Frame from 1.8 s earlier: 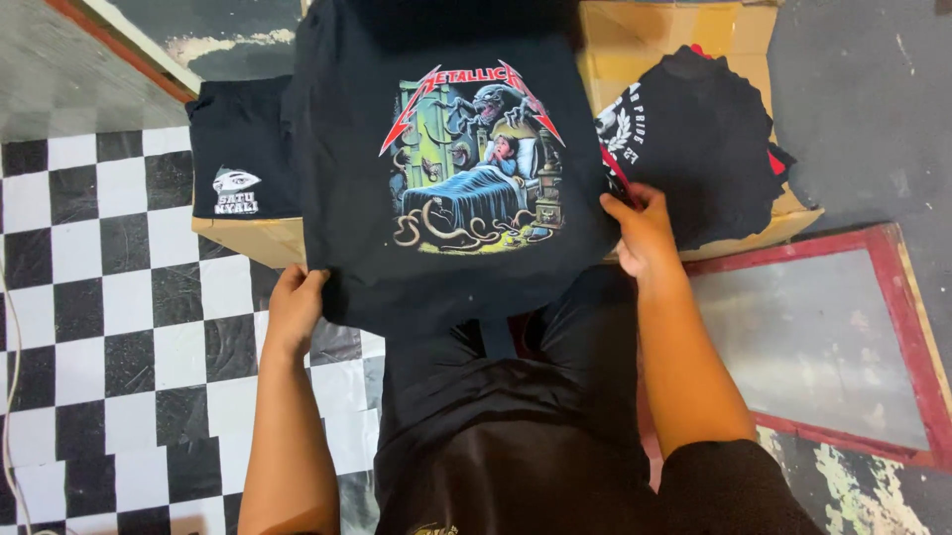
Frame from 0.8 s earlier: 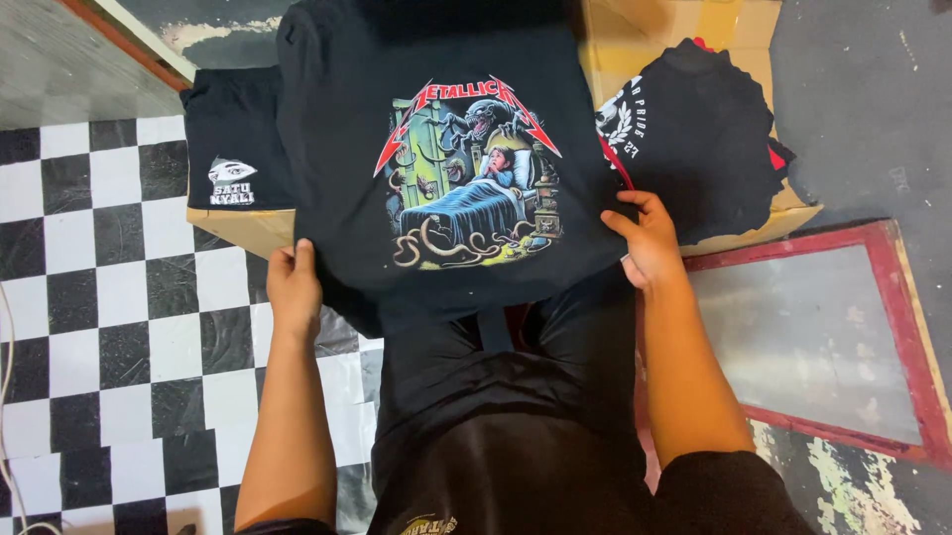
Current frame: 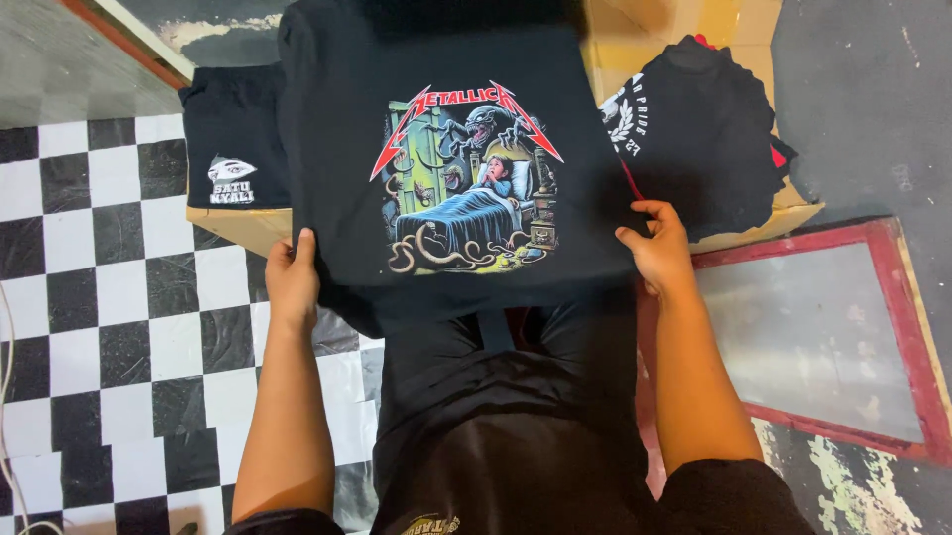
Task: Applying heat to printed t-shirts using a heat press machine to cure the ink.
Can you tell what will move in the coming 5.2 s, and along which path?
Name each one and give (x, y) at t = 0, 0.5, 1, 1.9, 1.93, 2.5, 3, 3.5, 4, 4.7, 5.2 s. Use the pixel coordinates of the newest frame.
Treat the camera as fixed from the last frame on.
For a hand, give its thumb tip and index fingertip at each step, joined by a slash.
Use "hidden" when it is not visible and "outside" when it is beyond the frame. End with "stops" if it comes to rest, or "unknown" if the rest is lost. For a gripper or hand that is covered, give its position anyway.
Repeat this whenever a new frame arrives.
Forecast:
black Metallica t-shirt: (454, 175) (454, 177) (451, 172) (452, 165) (451, 163) (457, 166) (455, 163) (455, 178) (453, 178) (454, 179) (464, 200)
left hand: (304, 233)/(312, 244) (288, 237)/(289, 247) (312, 213)/(291, 203) (408, 162)/(379, 119) (409, 162)/(379, 119) (412, 163)/(383, 122) (409, 164)/(380, 119) (391, 218)/(368, 176) (333, 224)/(296, 204) (269, 215)/(272, 203) (237, 258)/(240, 215)
right hand: (618, 230)/(632, 207) (621, 239)/(625, 220) (600, 195)/(607, 177) (506, 165)/(526, 121) (506, 164)/(525, 121) (491, 123)/(515, 83) (499, 181)/(520, 146) (539, 220)/(562, 173) (594, 203)/(612, 184) (614, 175)/(613, 170) (679, 181)/(658, 162)

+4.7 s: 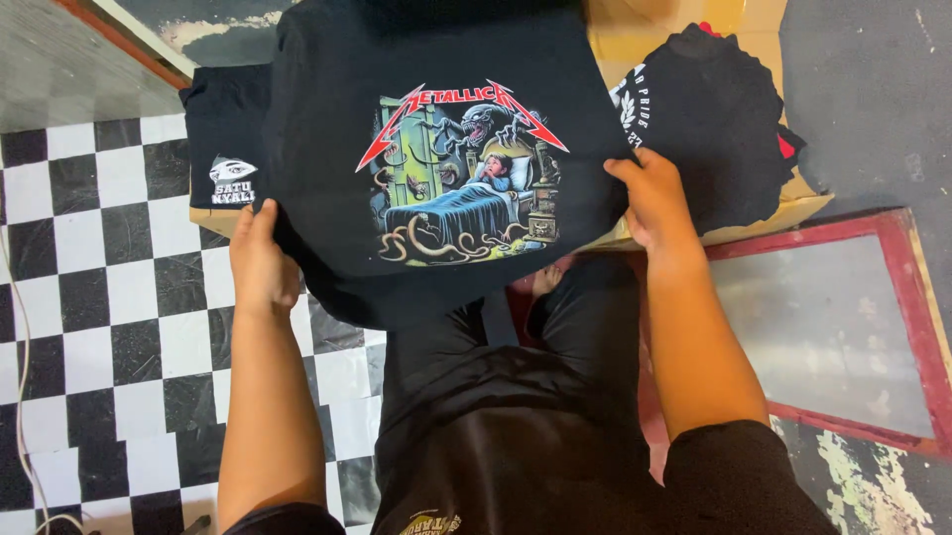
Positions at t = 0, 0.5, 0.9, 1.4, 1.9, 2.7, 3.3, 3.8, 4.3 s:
black Metallica t-shirt: (449, 166) (456, 183) (459, 194) (455, 197) (463, 236) (447, 120) (451, 137) stops
left hand: (265, 202)/(269, 190) (230, 239)/(233, 198) (296, 199)/(269, 192) (337, 199)/(305, 188) (272, 222)/(276, 226) (330, 174)/(290, 159) (303, 225)/(319, 231) (315, 242)/(320, 253) (311, 245)/(313, 251)
right hand: (610, 161)/(610, 157) (673, 164)/(653, 145) (575, 174)/(600, 160) (571, 153)/(586, 143) (626, 188)/(607, 168) (549, 147)/(591, 101) (583, 176)/(590, 153) (588, 193)/(607, 165) (586, 198)/(621, 170)

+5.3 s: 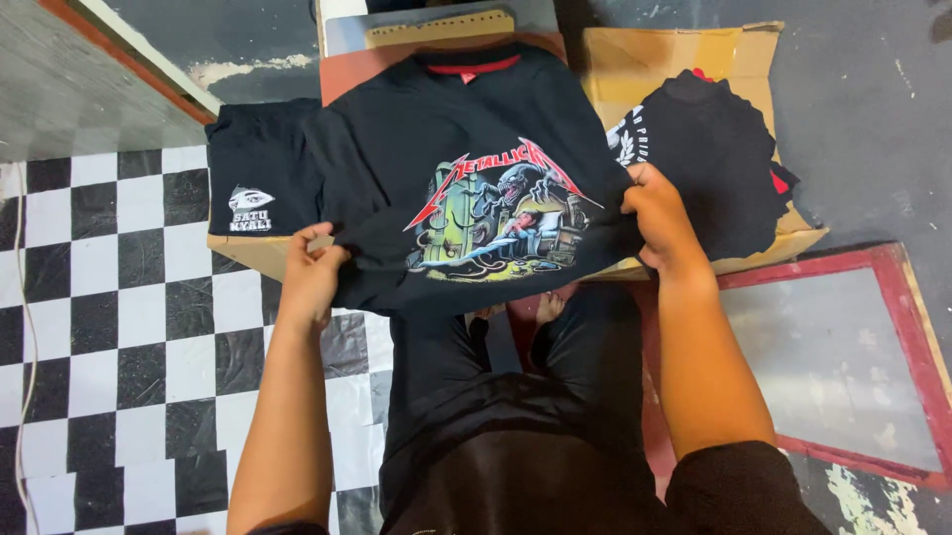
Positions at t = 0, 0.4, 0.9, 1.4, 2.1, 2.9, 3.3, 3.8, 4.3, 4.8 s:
black Metallica t-shirt: (473, 193) (477, 190) (462, 203) (467, 225) (459, 149) (454, 158) (446, 162) (462, 179) stops
left hand: (342, 251)/(327, 227) (383, 244)/(379, 234) (361, 247)/(351, 218) (304, 189)/(317, 191) (353, 172)/(342, 176) (317, 248)/(322, 253) (318, 270)/(315, 270) (343, 292)/(341, 291) (331, 296)/(342, 302) (314, 249)/(321, 263)
right hand: (621, 199)/(617, 188) (604, 198)/(625, 168) (577, 197)/(583, 177) (631, 150)/(636, 135) (558, 167)/(588, 141) (581, 192)/(612, 180) (578, 228)/(594, 239) (602, 224)/(620, 230) (600, 231)/(622, 210) (603, 238)/(625, 211)

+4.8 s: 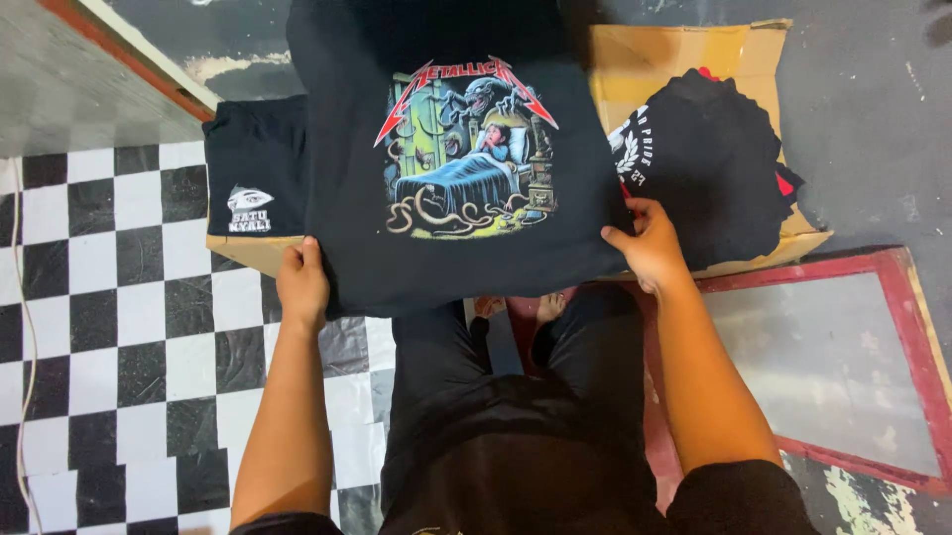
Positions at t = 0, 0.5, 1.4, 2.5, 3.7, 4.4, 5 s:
left hand: (312, 237)/(320, 251) (321, 247)/(298, 239) (424, 235)/(393, 199) (425, 238)/(393, 203) (426, 237)/(393, 203) (427, 240)/(396, 203) (321, 265)/(337, 272)
right hand: (603, 225)/(626, 198) (619, 216)/(635, 214) (640, 167)/(647, 143) (618, 168)/(602, 141) (611, 105)/(627, 56) (635, 121)/(650, 96) (614, 221)/(616, 207)

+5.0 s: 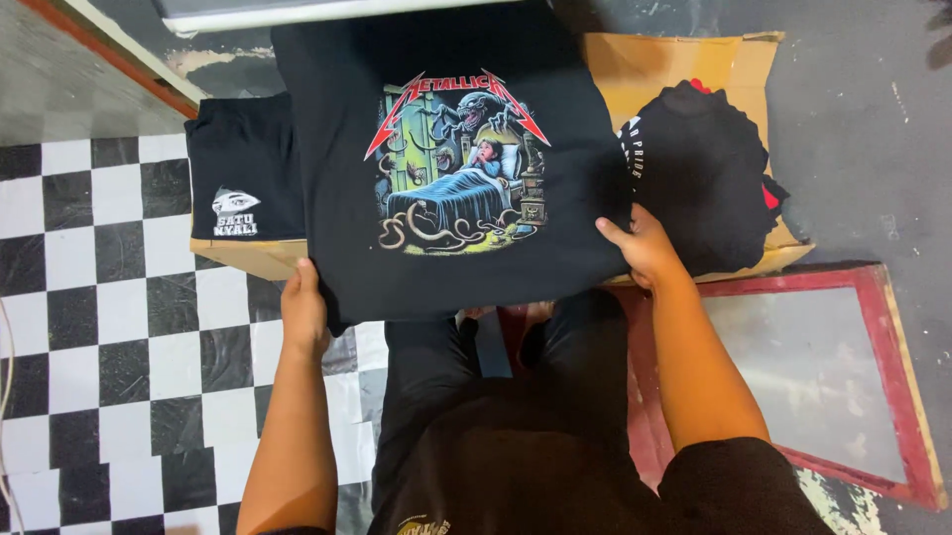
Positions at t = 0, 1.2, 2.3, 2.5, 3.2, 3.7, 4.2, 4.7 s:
black Metallica t-shirt: (454, 169) (452, 168) (457, 165) (456, 163) (456, 173) (453, 164) (454, 145) (451, 113)
left hand: (305, 261)/(322, 268) (454, 229)/(433, 186) (462, 253)/(421, 194) (449, 205)/(432, 161) (417, 256)/(390, 216) (390, 315)/(342, 269) (374, 283)/(334, 246) (371, 240)/(328, 204)
right hand: (600, 220)/(603, 206) (485, 222)/(500, 176) (470, 253)/(468, 214) (487, 211)/(488, 178) (533, 242)/(551, 200) (561, 292)/(585, 239) (575, 252)/(590, 216) (564, 215)/(583, 174)

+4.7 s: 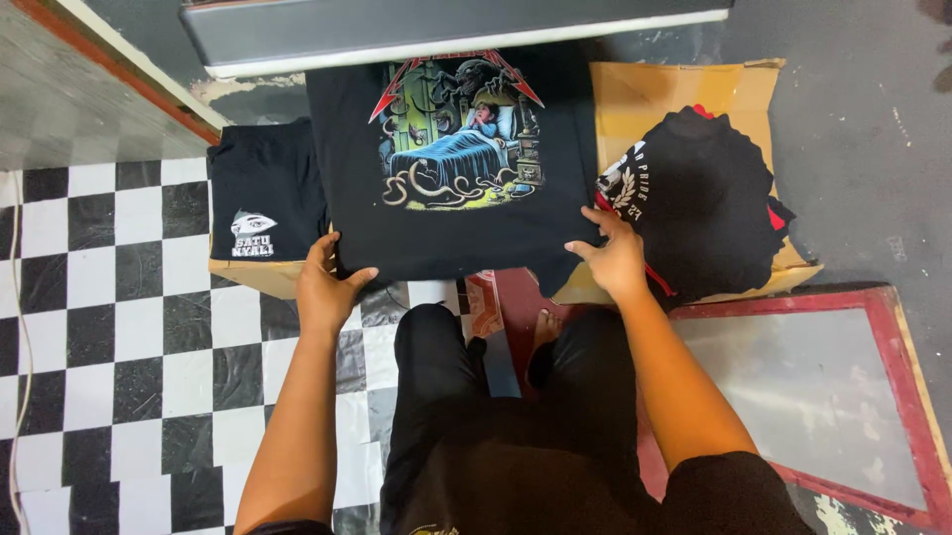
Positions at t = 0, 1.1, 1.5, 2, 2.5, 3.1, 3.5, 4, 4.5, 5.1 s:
black Metallica t-shirt: (458, 152) (463, 143) (463, 120) (471, 99) outside stops
heat press lid with lever handle: (458, 27) (458, 27) (458, 27) (458, 27) (458, 27) (458, 27) outside outside outside (472, 100)
left hand: (376, 271)/(335, 235) (465, 260)/(444, 207) (441, 255)/(420, 196) (451, 202)/(423, 150) outside unknown
right hand: (567, 248)/(587, 208) (506, 251)/(508, 204) (509, 230)/(524, 183) (518, 200)/(519, 153) outside unknown

